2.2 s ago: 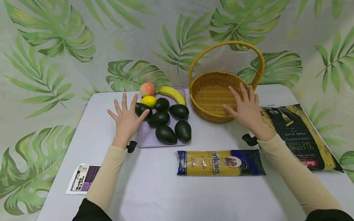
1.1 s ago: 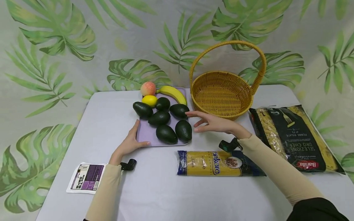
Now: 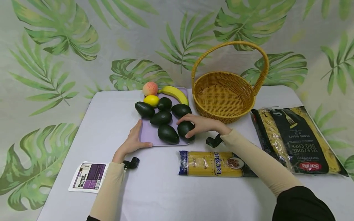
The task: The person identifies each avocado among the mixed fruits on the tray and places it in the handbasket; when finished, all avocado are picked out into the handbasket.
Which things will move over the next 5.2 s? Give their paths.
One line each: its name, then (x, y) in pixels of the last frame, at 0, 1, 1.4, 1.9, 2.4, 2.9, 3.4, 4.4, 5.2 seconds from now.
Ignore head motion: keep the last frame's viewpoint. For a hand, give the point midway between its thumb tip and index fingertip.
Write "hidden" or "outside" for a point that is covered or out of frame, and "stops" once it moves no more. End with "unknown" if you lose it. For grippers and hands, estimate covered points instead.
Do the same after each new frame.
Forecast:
dark green avocado: (186, 131) (213, 88) (212, 87) (208, 91) stops
right hand: (184, 129) (214, 84) (213, 83) (208, 88) (208, 87) (214, 86) (208, 102) (171, 132) (169, 135)

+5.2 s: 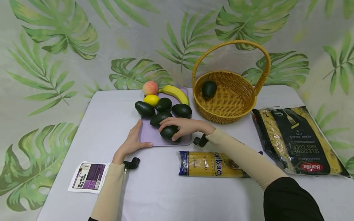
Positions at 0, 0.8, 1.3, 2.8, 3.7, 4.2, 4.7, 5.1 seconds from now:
dark green avocado: (170, 133) (198, 111) (222, 87) (224, 89) (233, 89) stops
right hand: (169, 135) (198, 107) (223, 82) (224, 85) (214, 89) (185, 109) (166, 119) (162, 117)

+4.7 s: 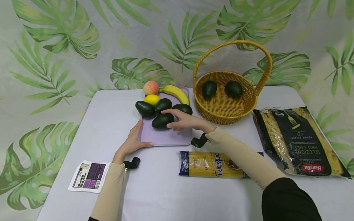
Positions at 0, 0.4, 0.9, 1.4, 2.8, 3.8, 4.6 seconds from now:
dark green avocado: (163, 120) (162, 119) (163, 120) (180, 110) (221, 93) stops
right hand: (167, 119) (163, 117) (165, 118) (183, 107) (222, 87) (224, 88) (189, 102)

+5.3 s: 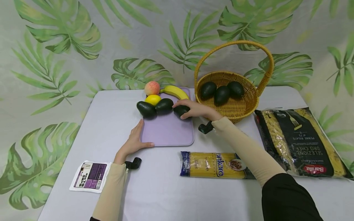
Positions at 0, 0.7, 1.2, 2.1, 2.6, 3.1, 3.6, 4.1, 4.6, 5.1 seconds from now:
dark green avocado: (183, 112) (183, 112) (188, 107) (223, 93) (216, 103) (212, 105) stops
right hand: (179, 112) (182, 113) (190, 105) (224, 87) (216, 101) (212, 105) (219, 100) (213, 95) (188, 101) (172, 100)

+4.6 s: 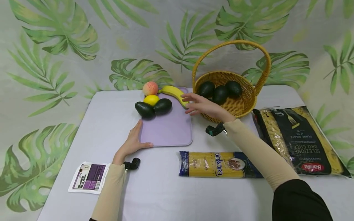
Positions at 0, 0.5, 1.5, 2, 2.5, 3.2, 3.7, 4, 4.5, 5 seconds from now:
dark green avocado: (163, 106) (163, 106) (166, 105) (188, 97) (224, 94) (234, 99) (227, 106) stops
right hand: (186, 101) (171, 100) (166, 98) (191, 91) (229, 87) (235, 94) (228, 100) (228, 102) (231, 95) (207, 98)

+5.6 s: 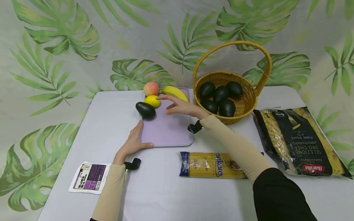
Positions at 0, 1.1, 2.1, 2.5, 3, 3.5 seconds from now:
dark green avocado: (145, 110) (146, 111) (198, 104) (235, 101) (247, 98) (241, 99)
right hand: (163, 105) (146, 114) (197, 104) (235, 97) (247, 94) (239, 98)

